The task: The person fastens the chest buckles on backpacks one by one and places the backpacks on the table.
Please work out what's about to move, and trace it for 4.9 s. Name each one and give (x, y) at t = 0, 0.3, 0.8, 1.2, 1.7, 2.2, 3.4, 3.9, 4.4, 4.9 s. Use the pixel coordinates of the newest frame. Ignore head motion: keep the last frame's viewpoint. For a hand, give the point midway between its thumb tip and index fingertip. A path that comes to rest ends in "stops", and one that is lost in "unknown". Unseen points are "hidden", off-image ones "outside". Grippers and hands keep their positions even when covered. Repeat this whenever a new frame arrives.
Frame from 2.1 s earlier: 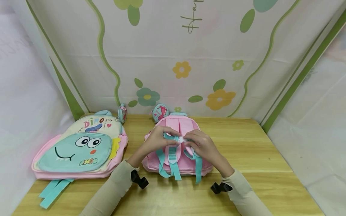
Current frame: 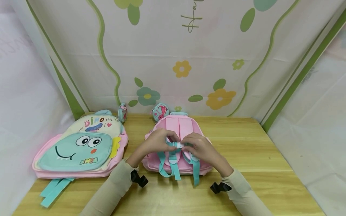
left hand: (178, 147) (177, 148) (176, 151) (177, 151) (176, 152) (176, 153) (179, 143) (169, 142) (157, 144) (154, 145)
right hand: (181, 148) (181, 149) (180, 151) (181, 151) (181, 152) (181, 153) (184, 145) (197, 140) (202, 144) (202, 148)

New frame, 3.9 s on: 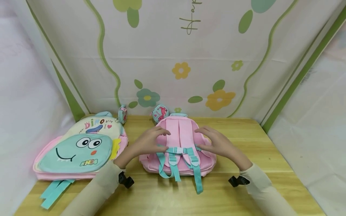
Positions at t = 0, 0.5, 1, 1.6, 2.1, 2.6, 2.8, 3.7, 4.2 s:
pink backpack with round charm: (178, 146) (178, 146) (178, 147) (178, 147) (182, 148) (188, 149) stops
left hand: (169, 143) (157, 145) (154, 146) (153, 148) (156, 151) (162, 153) (163, 153) (158, 149) (135, 138)
right hand: (196, 141) (201, 144) (202, 149) (203, 151) (207, 152) (212, 153) unknown

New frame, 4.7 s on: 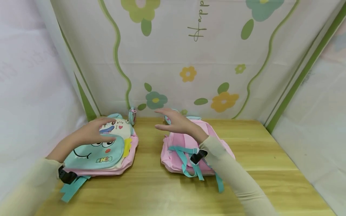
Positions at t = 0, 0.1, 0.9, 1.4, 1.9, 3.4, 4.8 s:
left hand: (114, 130) (109, 130) (88, 134) (82, 140) (81, 142) (82, 142) (88, 146)
right hand: (154, 119) (148, 120) (126, 136) (125, 144) (125, 148) (127, 149) (131, 140)

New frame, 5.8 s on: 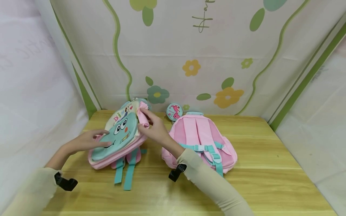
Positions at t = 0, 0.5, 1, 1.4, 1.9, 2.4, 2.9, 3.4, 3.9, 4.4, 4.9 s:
pink and teal dinosaur backpack: (119, 135) (131, 130) (139, 125) (141, 123) (139, 122) (138, 122) (134, 122) (129, 122) (123, 123) (120, 122) (118, 122)
left hand: (108, 139) (120, 136) (128, 134) (135, 133) (129, 123) (120, 94) (123, 99) (113, 100) (103, 102) (98, 104) (102, 106)
right hand: (138, 116) (138, 106) (134, 101) (129, 100) (126, 101) (123, 102) (125, 105) (127, 111) (136, 116) (132, 132) (131, 138)

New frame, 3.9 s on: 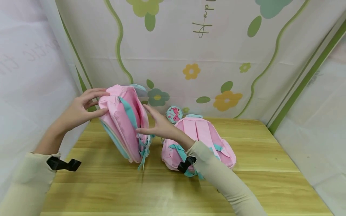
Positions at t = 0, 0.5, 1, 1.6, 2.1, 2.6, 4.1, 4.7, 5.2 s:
pink and teal dinosaur backpack: (125, 124) (122, 123) (120, 123) (117, 123) (113, 125) (111, 125) (110, 129) (115, 132) (123, 135)
left hand: (106, 104) (101, 105) (105, 108) (99, 110) (91, 110) (87, 113) (81, 123) (87, 130) (93, 137)
right hand: (138, 117) (133, 133) (132, 139) (133, 141) (135, 144) (134, 147) (133, 150) (137, 150) (141, 152)

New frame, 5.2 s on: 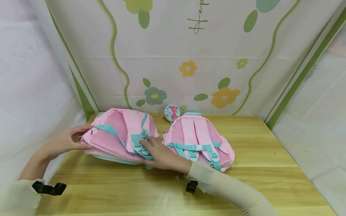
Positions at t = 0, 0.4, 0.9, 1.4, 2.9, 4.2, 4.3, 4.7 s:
pink and teal dinosaur backpack: (120, 136) (122, 137) (128, 137) stops
left hand: (89, 138) (91, 141) (97, 146) (98, 148) (131, 129) (145, 138) (145, 138) (141, 136)

